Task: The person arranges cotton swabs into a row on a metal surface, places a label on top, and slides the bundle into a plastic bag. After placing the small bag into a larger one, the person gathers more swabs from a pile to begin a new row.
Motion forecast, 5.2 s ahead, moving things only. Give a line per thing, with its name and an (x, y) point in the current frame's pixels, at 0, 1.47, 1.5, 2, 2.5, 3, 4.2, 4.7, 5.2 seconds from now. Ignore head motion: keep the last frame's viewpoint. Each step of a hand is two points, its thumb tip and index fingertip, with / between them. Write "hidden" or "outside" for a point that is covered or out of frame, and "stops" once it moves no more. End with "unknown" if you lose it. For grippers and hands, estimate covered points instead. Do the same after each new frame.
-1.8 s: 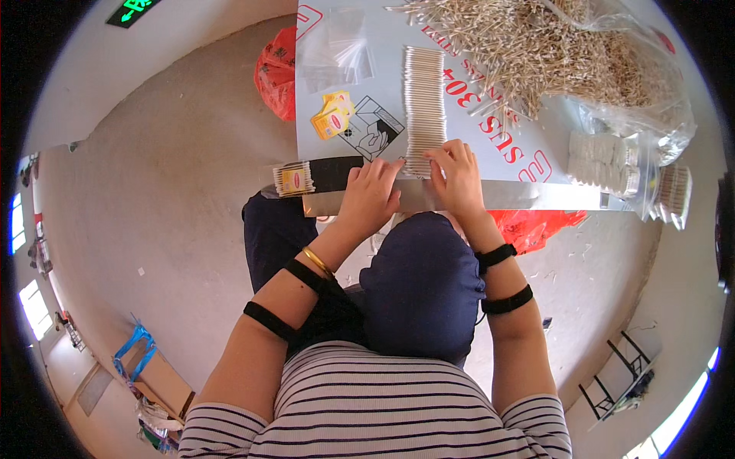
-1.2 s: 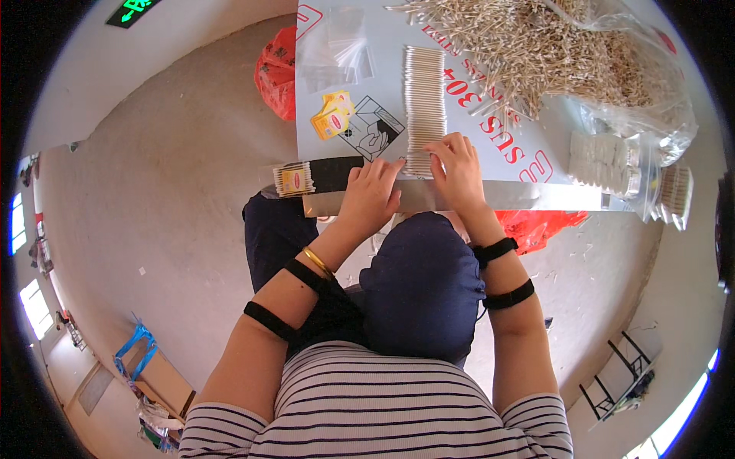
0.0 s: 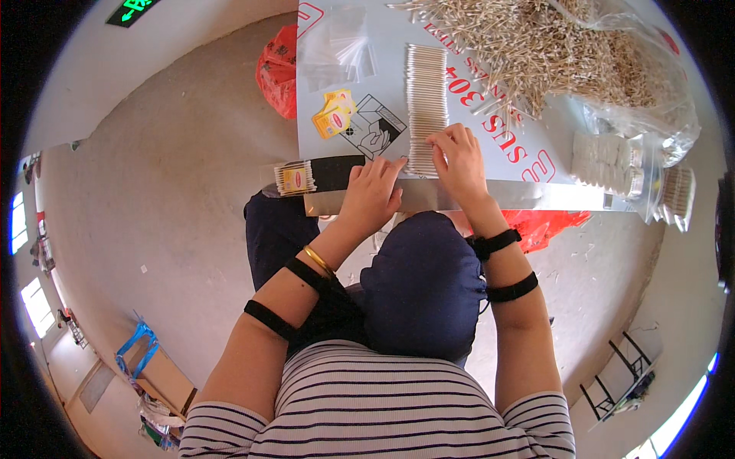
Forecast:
right hand: (437, 150)/(432, 140) (425, 187)/(453, 147) (424, 187)/(453, 147) unknown

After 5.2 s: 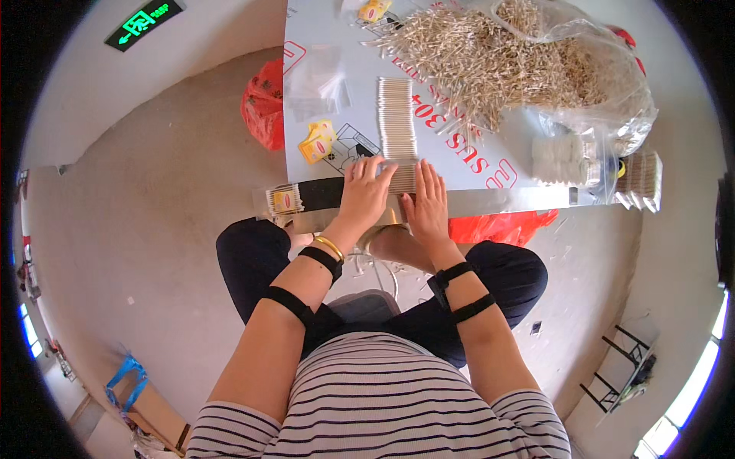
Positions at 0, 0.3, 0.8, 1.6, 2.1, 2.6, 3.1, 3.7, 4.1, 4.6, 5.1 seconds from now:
bunch of cotton swabs: (401, 177) (399, 179) (392, 182) (345, 189) (315, 194) (302, 197) hidden hidden hidden hidden hidden
left hand: (386, 183)/(394, 165) (386, 183)/(394, 166) (270, 182)/(262, 167) (270, 179)/(284, 194) (271, 178)/(286, 189) (269, 181)/(281, 193) (262, 182)/(276, 193) (371, 205)/(367, 180) (387, 198)/(387, 165) (393, 192)/(390, 153) (393, 192)/(390, 154)
right hand: (404, 193)/(420, 163) (392, 195)/(413, 163) (381, 198)/(404, 165) unknown

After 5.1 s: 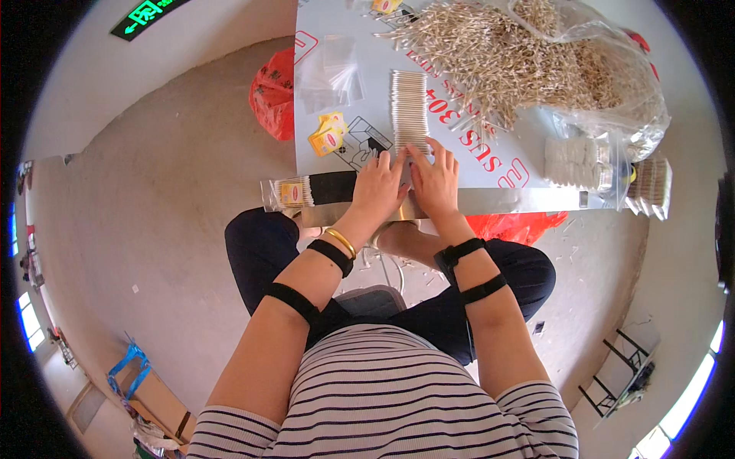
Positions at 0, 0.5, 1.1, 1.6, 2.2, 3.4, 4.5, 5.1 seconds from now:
bunch of cotton swabs: (411, 139) (411, 139) (411, 139) (412, 139) (411, 139) (412, 153) stops
left hand: (404, 187)/(402, 149) (404, 184)/(401, 146) (408, 180)/(399, 139) (407, 180)/(401, 139) (408, 177)/(399, 136) (391, 199)/(390, 164) (412, 181)/(386, 139) (410, 178)/(384, 137)
right hand: (415, 166)/(411, 144) (416, 164)/(411, 144) (419, 157)/(414, 139) (416, 147)/(410, 133) (416, 139)/(409, 129) (425, 150)/(419, 138) (414, 173)/(436, 139) (413, 171)/(434, 137)

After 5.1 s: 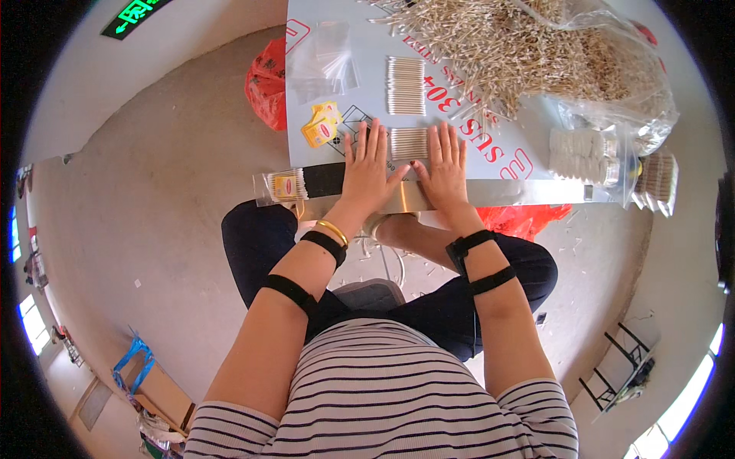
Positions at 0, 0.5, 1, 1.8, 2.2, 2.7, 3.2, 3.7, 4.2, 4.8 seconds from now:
single cotton swab: hidden hidden hidden (398, 132) (393, 178) (393, 253) (423, 260) hidden hidden hidden
left hand: (408, 168)/(381, 127) (394, 174)/(382, 140) (401, 173)/(397, 141) (397, 163)/(387, 132) (378, 168)/(383, 165) (364, 259)/(377, 243) (376, 266)/(395, 241) (379, 190)/(379, 178) (377, 182)/(373, 166) (384, 183)/(381, 170)
right hand: (411, 161)/(434, 126) (405, 155)/(415, 123) (407, 138)/(406, 134) (405, 134)/(405, 129) (403, 183)/(401, 176) (418, 259)/(420, 248) (448, 264)/(444, 254) (555, 226)/(561, 217) (462, 110)/(460, 109) (459, 114)/(460, 111)

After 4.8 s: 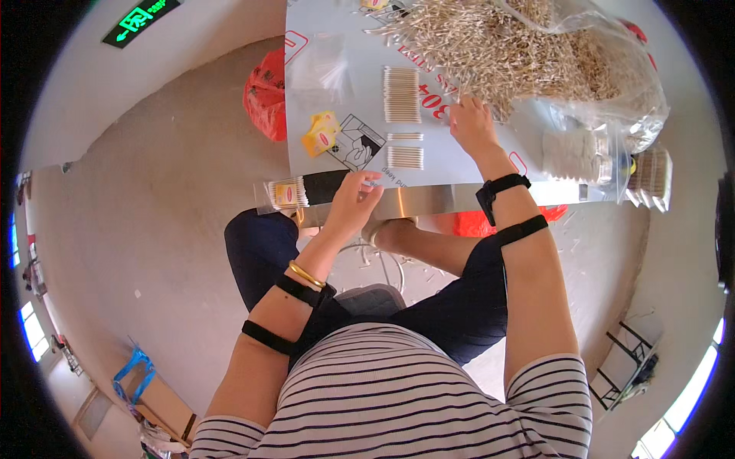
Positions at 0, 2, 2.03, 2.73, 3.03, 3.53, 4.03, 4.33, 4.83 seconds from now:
bunch of cotton swabs: (405, 154) (403, 152) (405, 152) (401, 153) (401, 154) (396, 155) (360, 175) (332, 185) (319, 187)
left hand: (380, 189)/(377, 177) (391, 169)/(387, 134) (392, 169)/(388, 133) (384, 161)/(386, 134) (395, 175)/(371, 137) (407, 178)/(379, 136) (258, 187)/(238, 177) (275, 174)/(282, 185) (275, 171)/(292, 178)
right hand: (451, 120)/(452, 117) (438, 143)/(431, 126) (437, 142)/(429, 126) (400, 168)/(417, 133) (393, 171)/(414, 134) unknown

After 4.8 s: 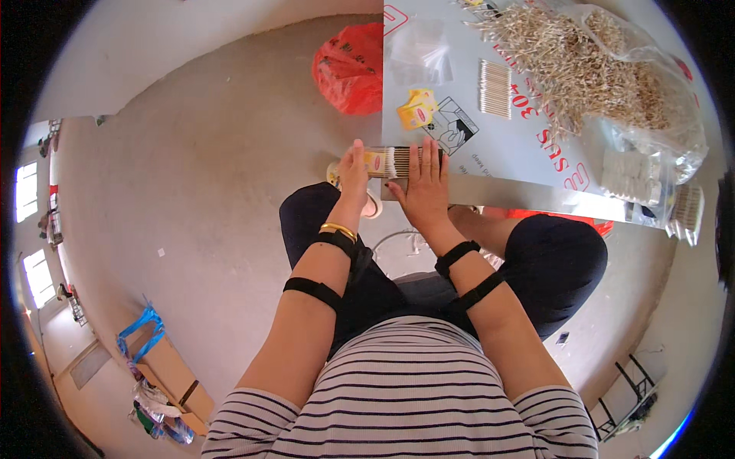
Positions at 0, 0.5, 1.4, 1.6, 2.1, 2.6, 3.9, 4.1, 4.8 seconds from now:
bunch of cotton swabs: (405, 162) (402, 160) (394, 163) (385, 163) hidden hidden hidden hidden hidden
left hand: (354, 139)/(368, 150) (356, 139)/(367, 154) (351, 141)/(361, 153) (352, 141)/(362, 153) (353, 146)/(360, 157) (363, 154)/(358, 155) (472, 132)/(479, 106) stops
right hand: (390, 182)/(416, 143) (385, 178)/(416, 141) (389, 182)/(415, 143) (374, 184)/(404, 145) (374, 184)/(402, 145) (381, 180)/(403, 144) (487, 138)/(493, 114) (488, 128)/(492, 104) (490, 115)/(488, 100)

